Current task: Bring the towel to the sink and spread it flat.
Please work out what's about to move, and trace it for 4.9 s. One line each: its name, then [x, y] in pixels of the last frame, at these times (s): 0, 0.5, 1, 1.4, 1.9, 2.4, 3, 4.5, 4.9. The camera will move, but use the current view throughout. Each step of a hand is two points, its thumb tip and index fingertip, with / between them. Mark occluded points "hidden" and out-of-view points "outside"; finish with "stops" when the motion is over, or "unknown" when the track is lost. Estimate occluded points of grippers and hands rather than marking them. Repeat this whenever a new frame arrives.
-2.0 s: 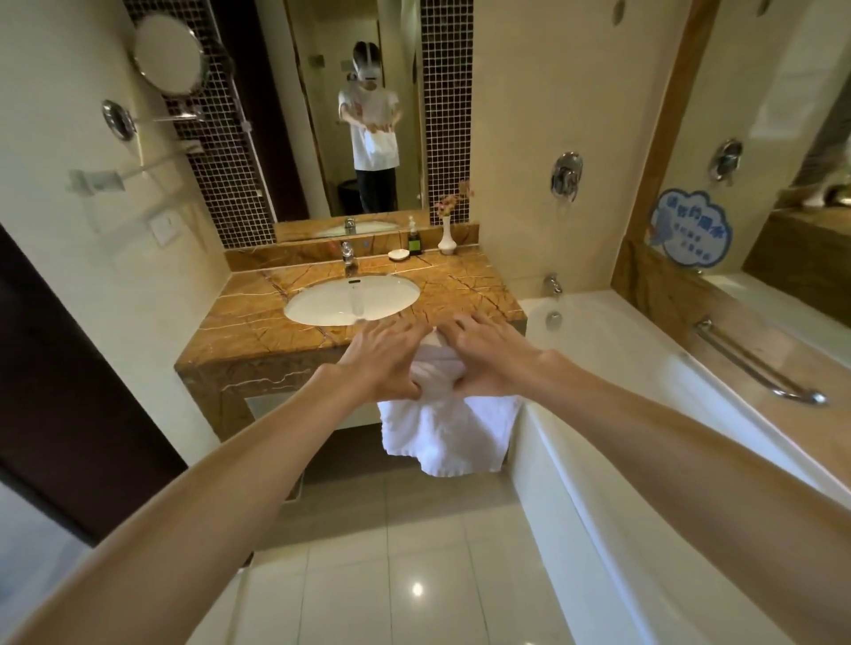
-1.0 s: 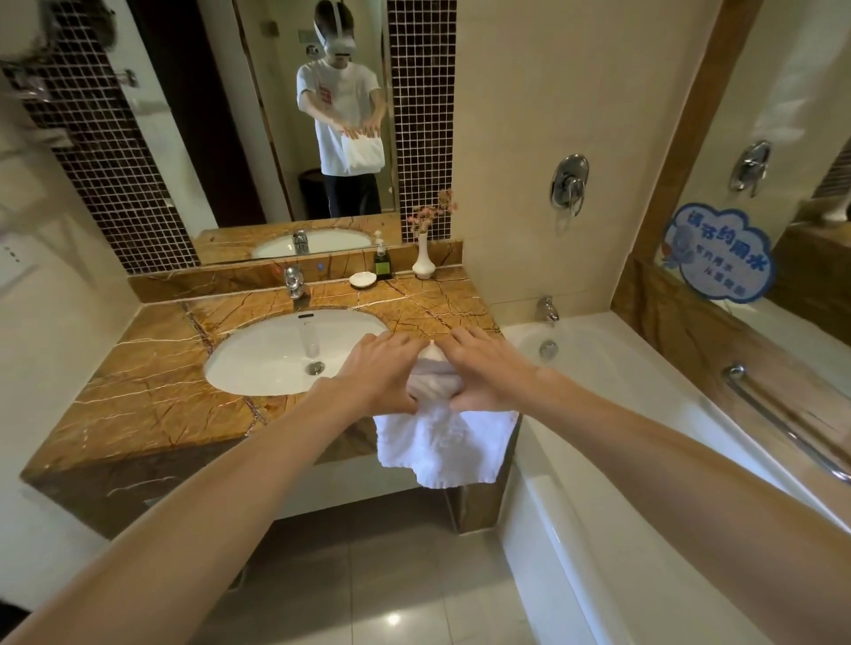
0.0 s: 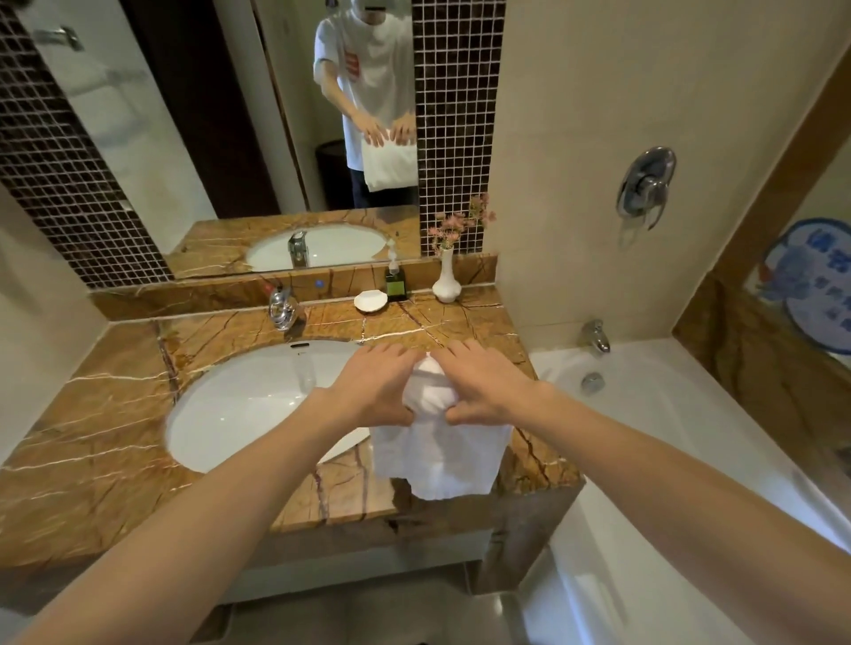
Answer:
white hand towel: [439, 434] [421, 378] [430, 355] [448, 331] [451, 320] [446, 291] [443, 336] stops
folded white towel: [441, 448] [422, 389] [431, 365] [449, 340] [452, 328] [451, 327] hidden [452, 390] [452, 390]
left hand: [417, 411]/[426, 346] [405, 361]/[414, 311] [414, 339]/[421, 295] [432, 317]/[435, 276] [436, 307]/[439, 268] [433, 329]/[436, 288] [435, 401]/[430, 359] [424, 329]/[420, 313] [421, 314]/[411, 307]
right hand: [445, 413]/[437, 364] [425, 361]/[420, 320] [433, 340]/[426, 305] [449, 318]/[440, 285] [453, 307]/[442, 273] [462, 320]/[456, 285] [470, 391]/[456, 355] [437, 318]/[442, 315] [441, 308]/[437, 304]

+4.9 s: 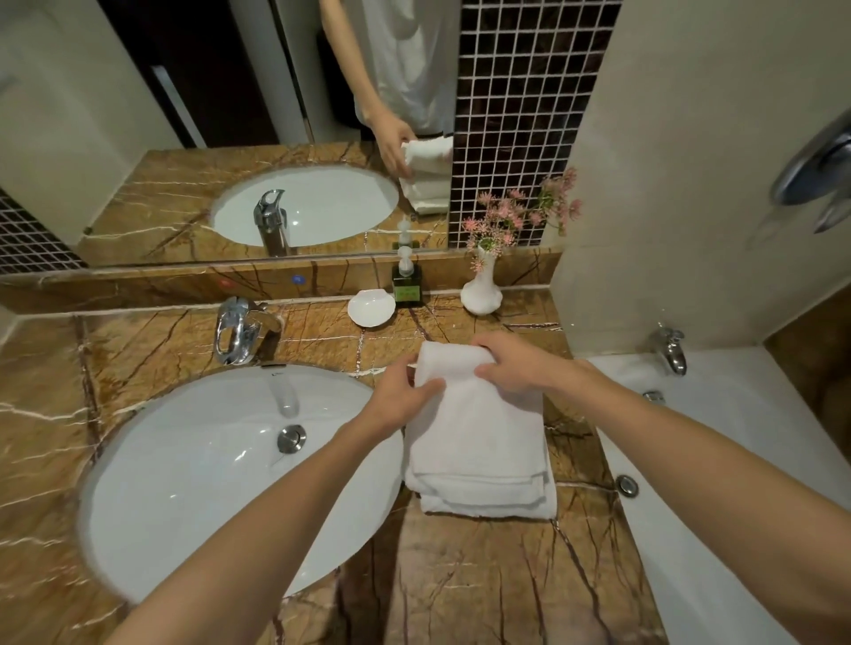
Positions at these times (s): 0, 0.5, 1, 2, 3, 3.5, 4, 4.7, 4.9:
white hand towel: [476, 419] [407, 382] [290, 425] [230, 507] [251, 505] [221, 471] [176, 452] [139, 471] [113, 503]
left hand: [444, 378]/[428, 355] [407, 333]/[391, 326] [289, 373]/[265, 367] [141, 483]/[160, 478] [192, 462]/[213, 444] [115, 464]/[152, 432] outside outside outside
right hand: [476, 368]/[470, 362] [403, 377]/[416, 357] [304, 432]/[288, 423] [258, 451]/[252, 468] [226, 469]/[209, 488] [230, 407]/[242, 430] [340, 343]/[359, 347] [345, 378]/[358, 388] [339, 424]/[347, 437]

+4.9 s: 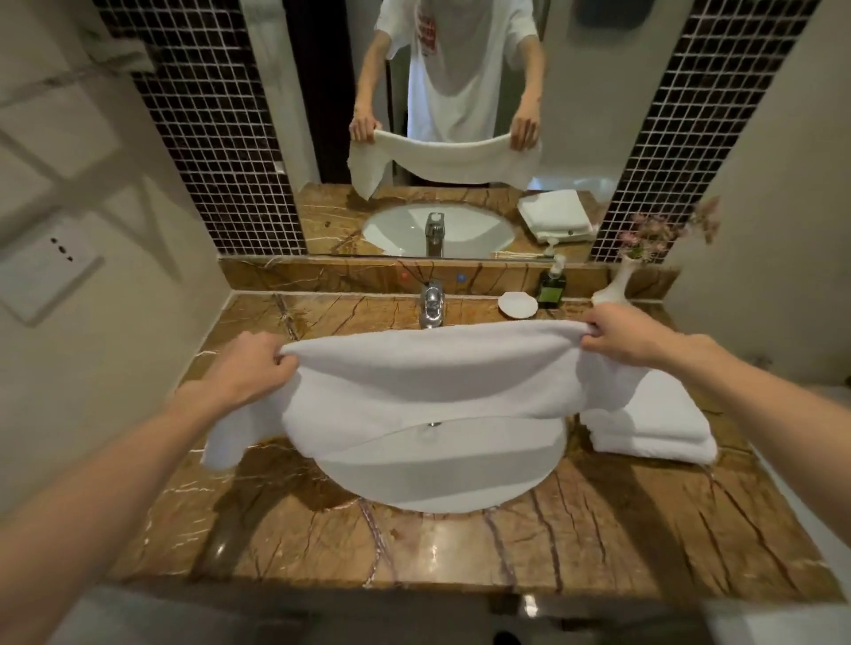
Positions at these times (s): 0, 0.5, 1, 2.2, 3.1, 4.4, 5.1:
white hand towel: [432, 379] [413, 404] [418, 424] [400, 513] [402, 516] [395, 514] [386, 519]
left hand: [289, 357]/[277, 371] [270, 385]/[276, 378] [266, 408]/[273, 391] [240, 534]/[300, 484] [254, 528]/[300, 486] [275, 464]/[269, 444] [264, 461]/[256, 445]
right hand: [587, 341]/[602, 345] [607, 402]/[612, 400] [608, 431]/[601, 418] [599, 616]/[576, 548] [562, 597]/[559, 545] [505, 478]/[503, 464] [506, 488]/[499, 492]

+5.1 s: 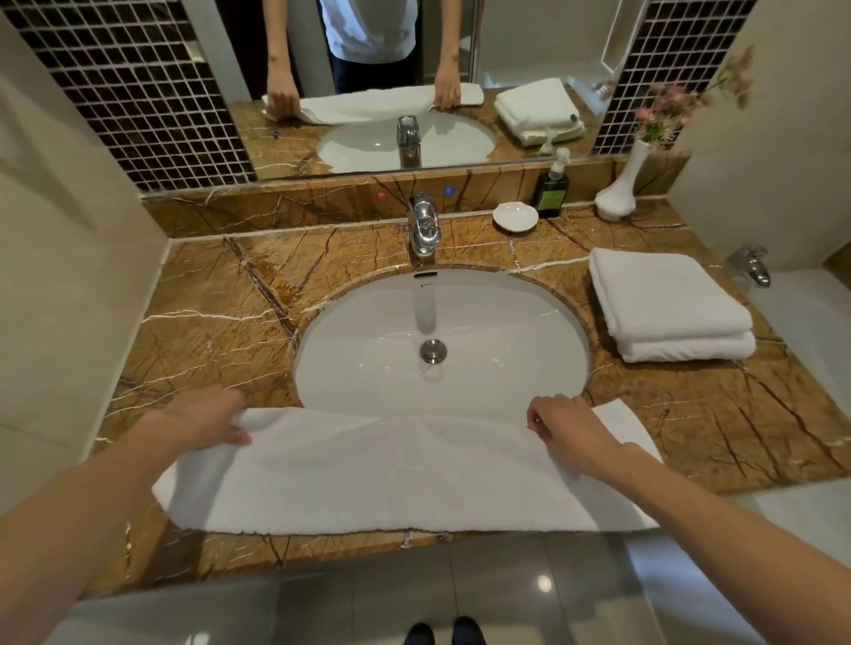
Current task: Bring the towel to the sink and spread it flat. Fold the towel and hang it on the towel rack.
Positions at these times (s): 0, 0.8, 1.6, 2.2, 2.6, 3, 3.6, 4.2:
white hand towel: [412, 472] [412, 478] [409, 478] [409, 478] [400, 483] [562, 442] stops
left hand: [255, 432]/[241, 416] [376, 465]/[370, 401] [349, 461]/[326, 410] [373, 456]/[346, 403] [375, 455]/[343, 402] [450, 424]/[429, 367] [652, 342]/[628, 289] [636, 311]/[610, 287]
right hand: [539, 418]/[531, 422] [528, 430]/[527, 425] [494, 450]/[507, 402] [517, 441]/[533, 396] [532, 442]/[554, 398] [571, 400]/[584, 358] [701, 306]/[719, 279] [701, 277]/[704, 263]

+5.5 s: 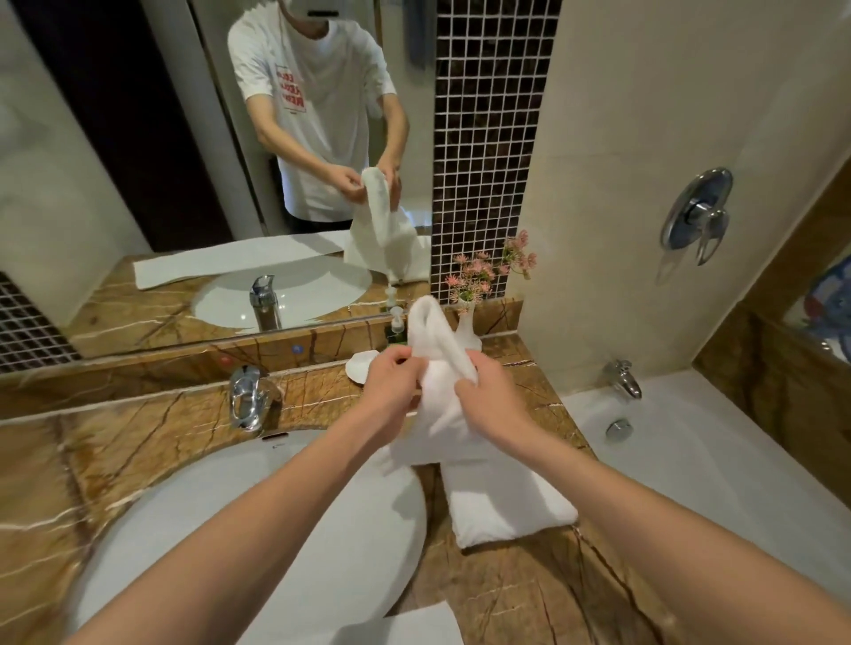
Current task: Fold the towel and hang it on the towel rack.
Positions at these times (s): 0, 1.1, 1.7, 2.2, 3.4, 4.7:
white hand towel: [436, 386] [231, 571] [149, 595] [176, 611] [125, 632] [121, 640]
left hand: [422, 364]/[429, 358] [232, 414]/[254, 411] [147, 517]/[198, 440] [187, 510]/[193, 502] outside outside
right hand: [464, 383]/[447, 360] [239, 474]/[261, 423] [214, 510]/[173, 507] [247, 482]/[218, 473] [362, 531]/[327, 546] [406, 592]/[385, 569]

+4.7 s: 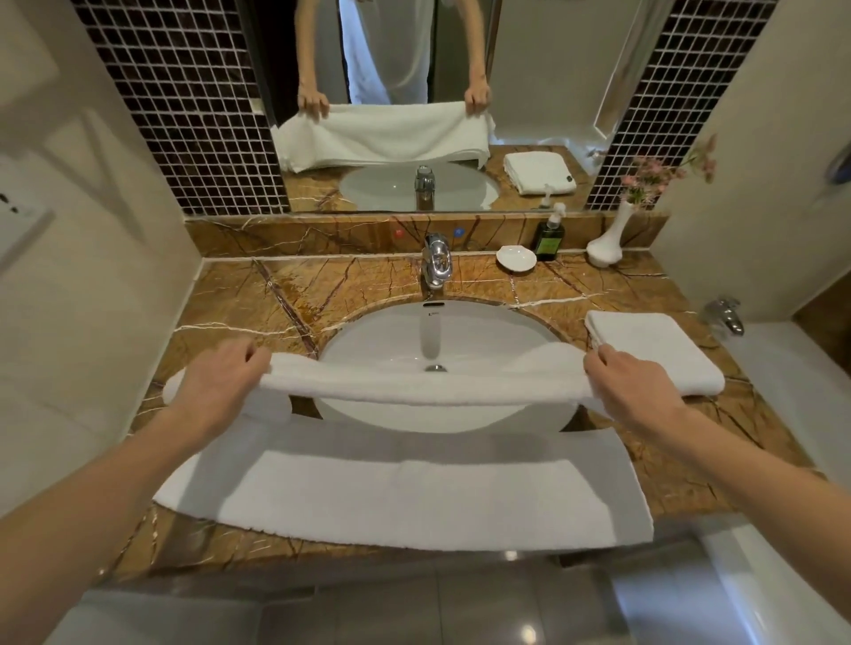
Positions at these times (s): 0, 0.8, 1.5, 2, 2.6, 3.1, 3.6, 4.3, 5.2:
white hand towel: [419, 386] [411, 463] [416, 464] [415, 466] [411, 467] [413, 467] [420, 468] [414, 466] [408, 467]
left hand: [223, 404]/[248, 375] [215, 469]/[262, 406] [195, 489]/[235, 417] [189, 473]/[238, 409] [226, 403]/[209, 412] [252, 419]/[213, 414] [248, 399]/[240, 425] [213, 406]/[201, 394] [297, 470]/[294, 422]
right hand: [613, 398]/[599, 379] [630, 485]/[588, 428] [625, 525]/[584, 456] [643, 569]/[601, 487] [514, 480]/[514, 464] [442, 482]/[457, 477] [446, 486]/[457, 479] [448, 491]/[461, 488] [448, 482]/[465, 494]

